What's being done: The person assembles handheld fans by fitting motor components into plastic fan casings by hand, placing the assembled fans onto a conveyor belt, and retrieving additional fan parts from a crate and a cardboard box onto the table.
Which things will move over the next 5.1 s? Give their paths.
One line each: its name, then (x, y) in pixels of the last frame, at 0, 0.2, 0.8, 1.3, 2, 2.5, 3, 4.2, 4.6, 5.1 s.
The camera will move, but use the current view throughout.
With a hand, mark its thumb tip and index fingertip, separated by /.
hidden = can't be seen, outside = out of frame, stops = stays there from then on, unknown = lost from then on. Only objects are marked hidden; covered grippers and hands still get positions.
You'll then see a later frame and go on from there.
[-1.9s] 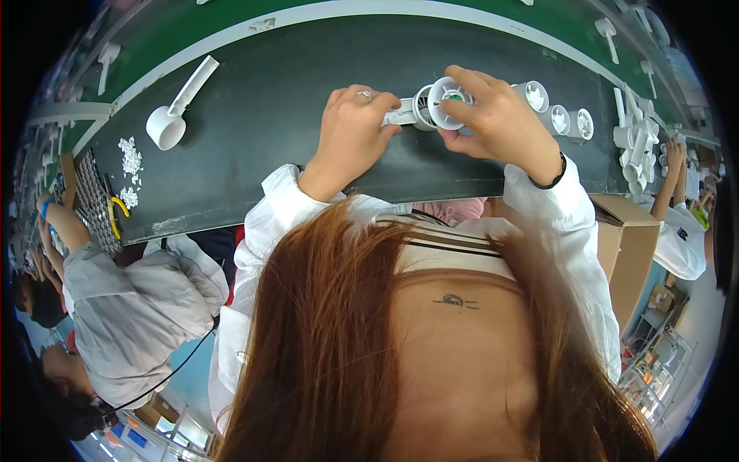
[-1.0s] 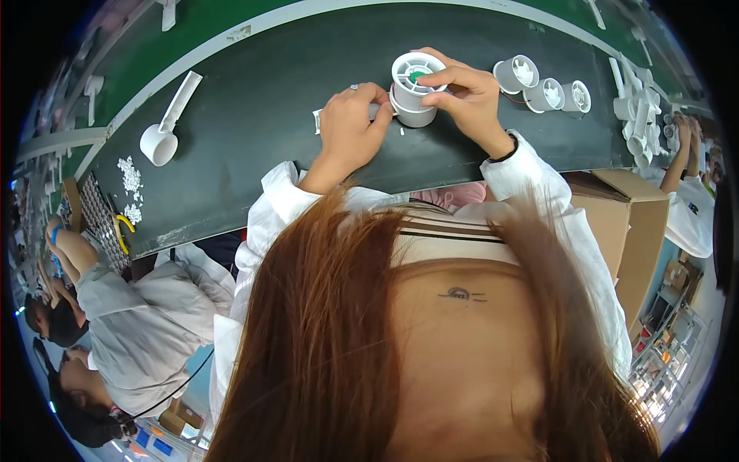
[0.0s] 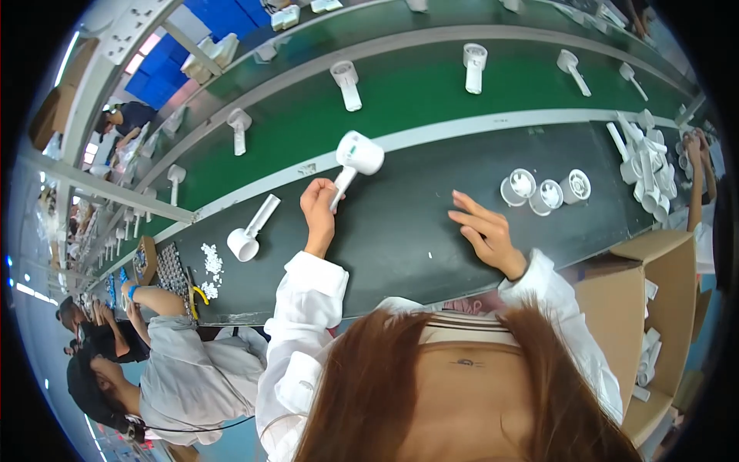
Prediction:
white fan casing with handle: (354, 162) (327, 132) (388, 66) (364, 89) stops
white cylindrical fan motor with green center: (359, 152) (328, 121) (391, 56) (366, 67) stops
white fan casing with handle: (251, 233) (251, 233) (251, 233) (251, 233) (259, 218) (367, 207) (390, 232) (398, 233) (398, 233) (404, 230)
white cylindrical fan motor with wires: (518, 187) (518, 187) (514, 183) (503, 188) (457, 217) (476, 262) (474, 234) (488, 239) (479, 254) (460, 217)
left hand: (330, 186)/(335, 189) (312, 158)/(320, 156) (363, 81)/(360, 85) (365, 87)/(362, 85) (267, 212)/(260, 198) (337, 204)/(327, 191) (353, 232)/(345, 222) (437, 251)/(433, 263) (435, 251)/(429, 260) (409, 243)/(391, 225)
right hand: (462, 231)/(453, 217) (475, 224)/(473, 217) (510, 193)/(523, 158) (498, 200)/(504, 167) (480, 218)/(449, 191) (489, 280)/(471, 236) (472, 250)/(474, 223) (481, 265)/(488, 244) (475, 275)/(479, 261) (459, 238)/(455, 222)

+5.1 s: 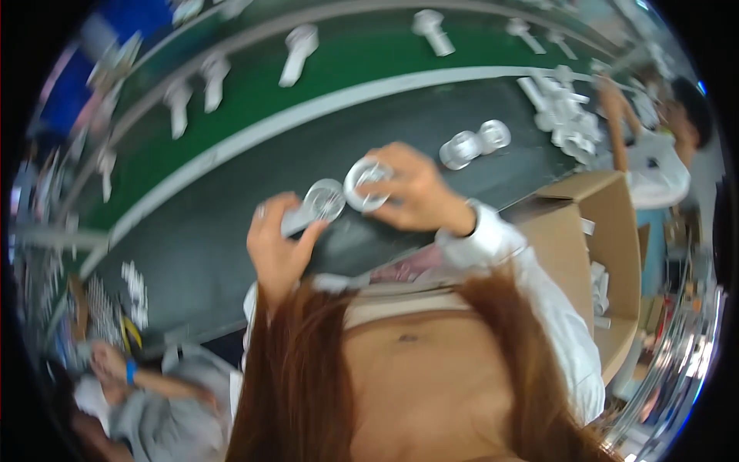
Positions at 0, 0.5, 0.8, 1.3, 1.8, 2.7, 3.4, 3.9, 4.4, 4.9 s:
white fan casing with handle: (312, 209) (311, 211) (316, 209) (312, 217) (317, 214) (308, 221) (300, 103) (297, 56) (268, 68) (268, 68)
white cylindrical fan motor with wires: (369, 185) (338, 190) (331, 191) (319, 198) (315, 194) (327, 209) (306, 95) (299, 48) (270, 55) (270, 55)
left hand: (321, 222)/(298, 206) (299, 231)/(291, 205) (309, 229)/(300, 208) (323, 220)/(319, 216) (316, 214)/(312, 213) (285, 237)/(285, 230) (265, 122)/(265, 124) (282, 70)/(276, 67) (275, 70)/(254, 60) unknown
right hand: (371, 207)/(364, 190) (356, 203)/(337, 192) (353, 203)/(338, 193) (343, 212)/(328, 204) (328, 213)/(327, 196) (334, 223)/(333, 224) unknown

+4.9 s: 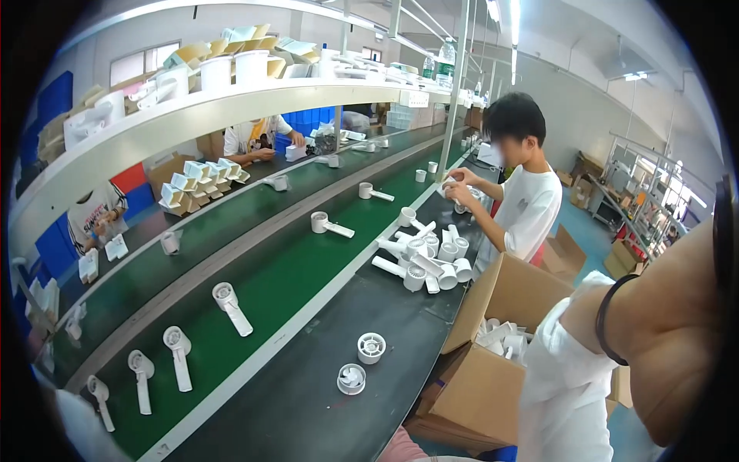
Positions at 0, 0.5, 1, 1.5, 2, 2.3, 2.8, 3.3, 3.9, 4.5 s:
right hand: (666, 312)/(696, 267) (670, 279)/(695, 240) (414, 361)/(420, 337) (380, 378)/(385, 356) (383, 402)/(389, 376) (533, 384)/(539, 365) (544, 364)/(547, 332) (527, 359)/(511, 325) (522, 354)/(517, 320) (519, 354)/(519, 333)

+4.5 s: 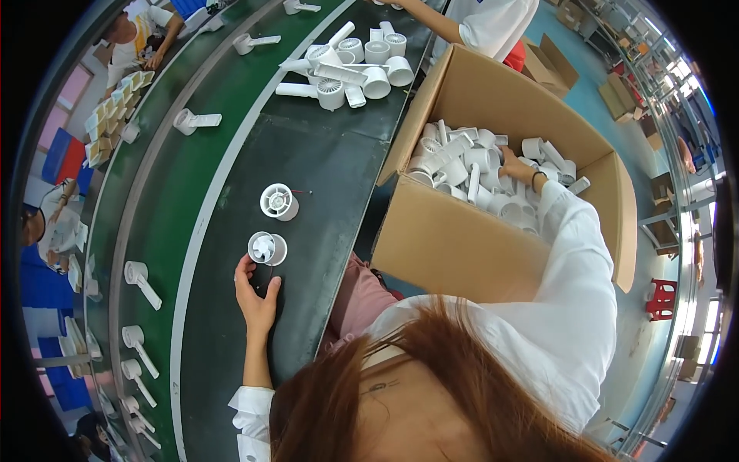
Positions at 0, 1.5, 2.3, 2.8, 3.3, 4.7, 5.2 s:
small bunch of white fan casings: hidden (487, 162) (495, 148) (545, 119) (209, 332) hidden hidden
right hand: (497, 175)/(495, 148) (477, 154)/(473, 149) (493, 151)/(487, 143) (528, 98)/(523, 88) (192, 331)/(188, 327) (554, 207)/(571, 176) (538, 197)/(545, 184)

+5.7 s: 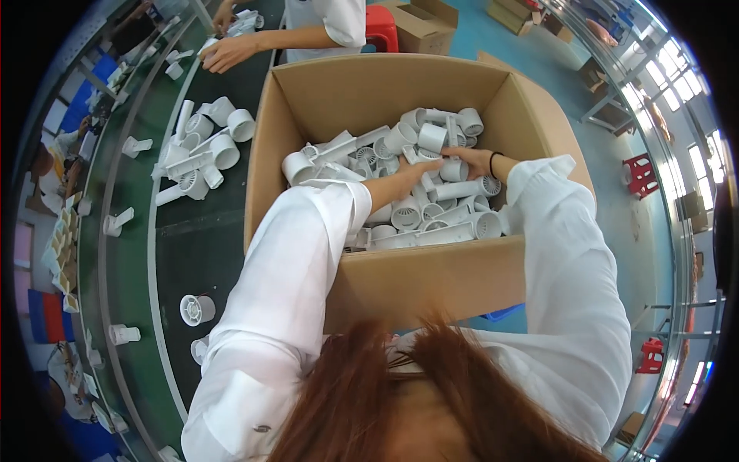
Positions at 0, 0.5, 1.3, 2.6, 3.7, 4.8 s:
large bunch of white fan casings: (442, 164) (446, 163) (432, 158) (110, 207) (107, 423) outside
white fan casing with handle: hidden hidden hidden (471, 6) (107, 307) (207, 239)
left hand: (446, 165)/(418, 157) (453, 163)/(436, 161) (426, 153)/(430, 155) (143, 115)/(223, 54) (103, 443)/(96, 418) outside
right hand: (452, 166)/(444, 158) (450, 144)/(440, 156) (428, 142)/(409, 160) (121, 89)/(168, 65) (99, 435)/(97, 418) outside/(204, 446)

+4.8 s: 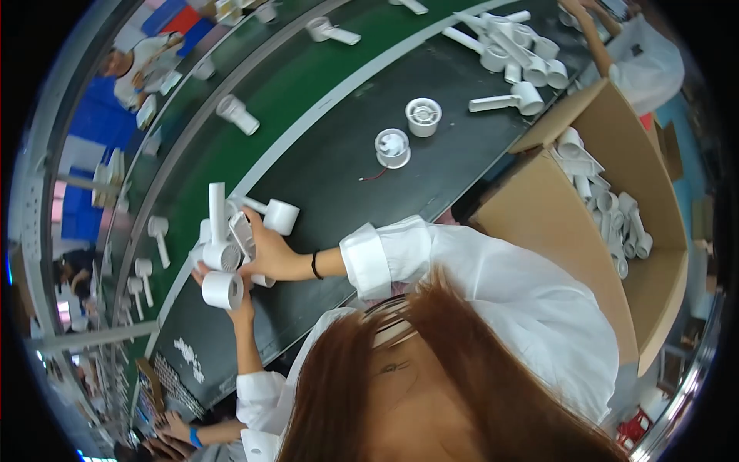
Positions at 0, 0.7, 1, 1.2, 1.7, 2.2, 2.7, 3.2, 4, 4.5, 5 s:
small bunch of white fan casings: (261, 233) (261, 233) (261, 233) (261, 233) (261, 233) (261, 233) (225, 253) (197, 303) hidden hidden hidden
large bunch of white fan casings: (226, 254) (270, 254) (277, 248) (270, 249) (260, 246) (254, 254) (234, 282) (210, 322) hidden hidden hidden
white fan casing with handle: (514, 100) (514, 100) (515, 100) (512, 97) (282, 218) (279, 230) (247, 267) (216, 307) hidden hidden hidden
left hand: (248, 274)/(202, 266) (285, 287)/(277, 265) (282, 281)/(274, 262) (273, 286)/(264, 266) (265, 289)/(250, 267) (278, 306)/(228, 270) (263, 318)/(221, 292) (243, 347)/(198, 341) (401, 254)/(428, 168) (573, 184)/(594, 141) (557, 187)/(561, 135)
right hand: (239, 273)/(245, 210) (382, 133)/(376, 112) (475, 118)/(490, 100) (471, 106)/(492, 103) (346, 227)/(322, 225) (329, 256)/(280, 196) (283, 278)/(230, 256) (244, 307)/(200, 303) (625, 234)/(634, 230) (631, 259)/(641, 256) (598, 188)/(611, 187)

